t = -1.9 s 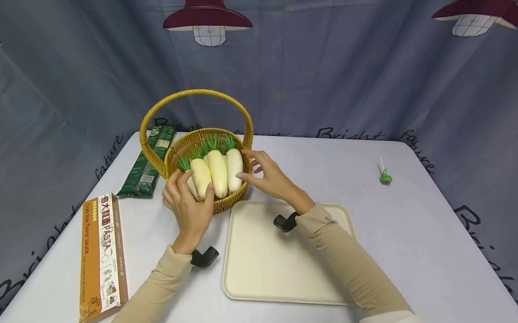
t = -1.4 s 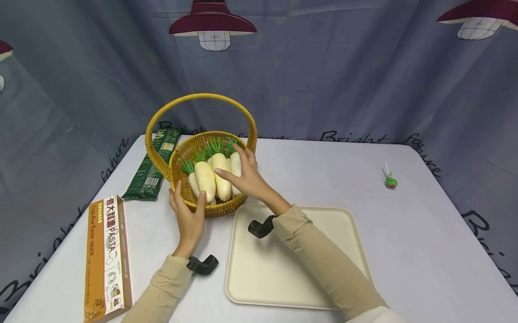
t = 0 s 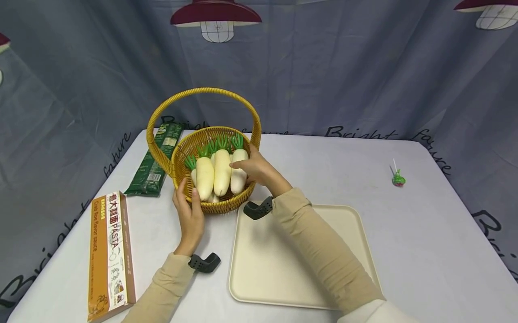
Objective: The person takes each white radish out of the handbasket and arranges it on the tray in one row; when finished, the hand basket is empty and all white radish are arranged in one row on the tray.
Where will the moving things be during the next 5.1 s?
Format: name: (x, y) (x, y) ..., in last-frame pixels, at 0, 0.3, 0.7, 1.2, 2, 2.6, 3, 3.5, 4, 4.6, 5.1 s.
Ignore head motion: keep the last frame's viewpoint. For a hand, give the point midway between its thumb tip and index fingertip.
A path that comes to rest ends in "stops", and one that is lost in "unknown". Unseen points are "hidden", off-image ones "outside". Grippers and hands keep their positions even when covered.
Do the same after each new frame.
white radish with green top: (239, 170) (237, 170) (231, 174) (234, 177) (259, 250) (242, 261) stops
right hand: (245, 152) (238, 157) (232, 165) (234, 169) (258, 249) (251, 258) (251, 255) (253, 198) (240, 163) (235, 162) (233, 162)

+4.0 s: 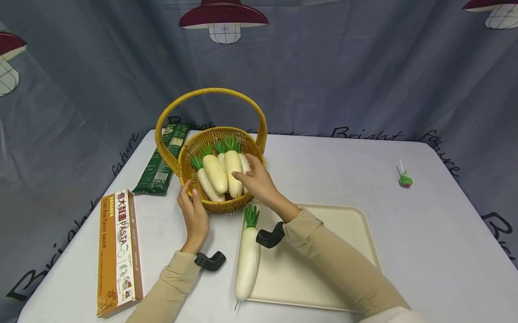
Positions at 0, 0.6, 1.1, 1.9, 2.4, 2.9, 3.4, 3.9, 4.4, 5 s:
cream radish with green top: (234, 172) (236, 172) (233, 171) (240, 164) (245, 173) (270, 229) (274, 262) (268, 264) stops
right hand: (245, 162) (241, 162) (239, 161) (245, 154) (253, 164) (277, 225) (276, 259) (274, 252) (279, 240) (266, 174)

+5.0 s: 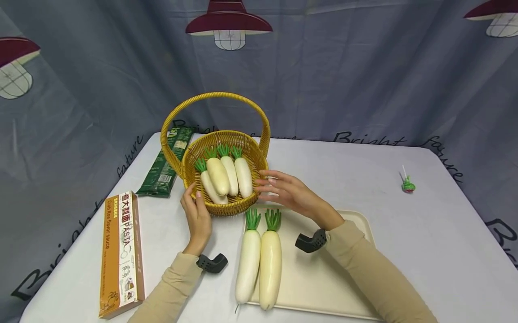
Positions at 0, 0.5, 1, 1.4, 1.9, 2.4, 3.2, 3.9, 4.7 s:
cream radish with green top: (218, 176) (218, 176) (218, 176) (218, 176) (218, 177) (216, 176) (235, 169) (293, 216) (298, 268)
right hand: (268, 178) (249, 149) (232, 150) (226, 161) (227, 168) (223, 168) (243, 160) (300, 209) (301, 265)

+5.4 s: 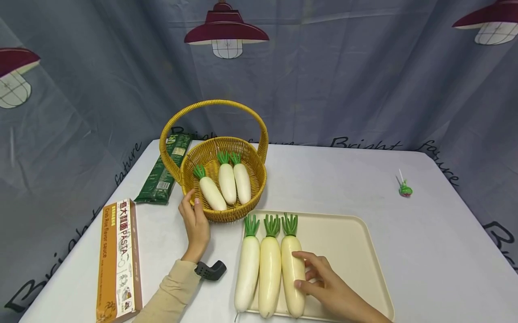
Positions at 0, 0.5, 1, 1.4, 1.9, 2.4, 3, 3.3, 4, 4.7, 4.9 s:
white radish with green top: (242, 182) (242, 182) (242, 182) (242, 182) (242, 182) (242, 182) (242, 182) (240, 182) (234, 183) (229, 182) (227, 184)
right hand: (299, 270) (305, 255) (293, 220) (266, 179) (244, 155) (241, 154) (244, 169) (247, 173) (232, 172) stops

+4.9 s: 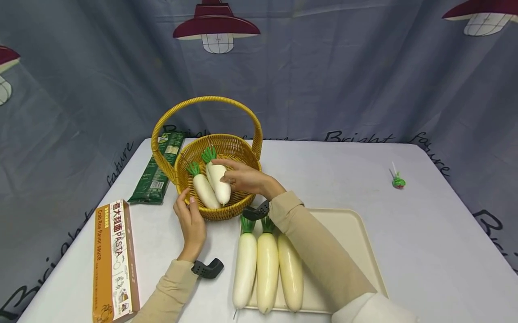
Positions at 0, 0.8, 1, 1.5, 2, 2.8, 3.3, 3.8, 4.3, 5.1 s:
white radish with green top: (220, 183) (247, 195) (265, 210) (312, 242) (312, 265) (312, 264) (303, 220) stops
right hand: (222, 170) (251, 185) (270, 202) (316, 236) (317, 251) (317, 261) (306, 236) (267, 184) (235, 158) (231, 171)

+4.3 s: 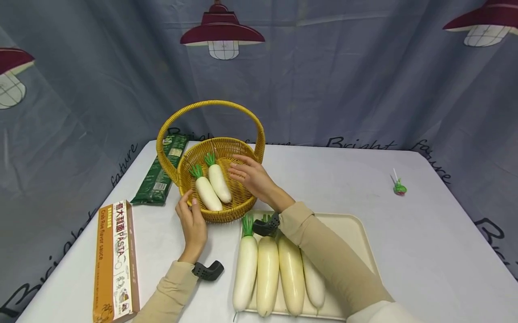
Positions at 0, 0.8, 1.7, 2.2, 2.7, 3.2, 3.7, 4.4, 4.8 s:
white radish with green top: (219, 183) (219, 183) (216, 181) (210, 182) (206, 182) (215, 180) (258, 200) (333, 252) (337, 265)
right hand: (238, 161) (233, 174) (228, 174) (216, 172) (211, 174) (223, 172) (266, 194) (338, 247) (340, 262)

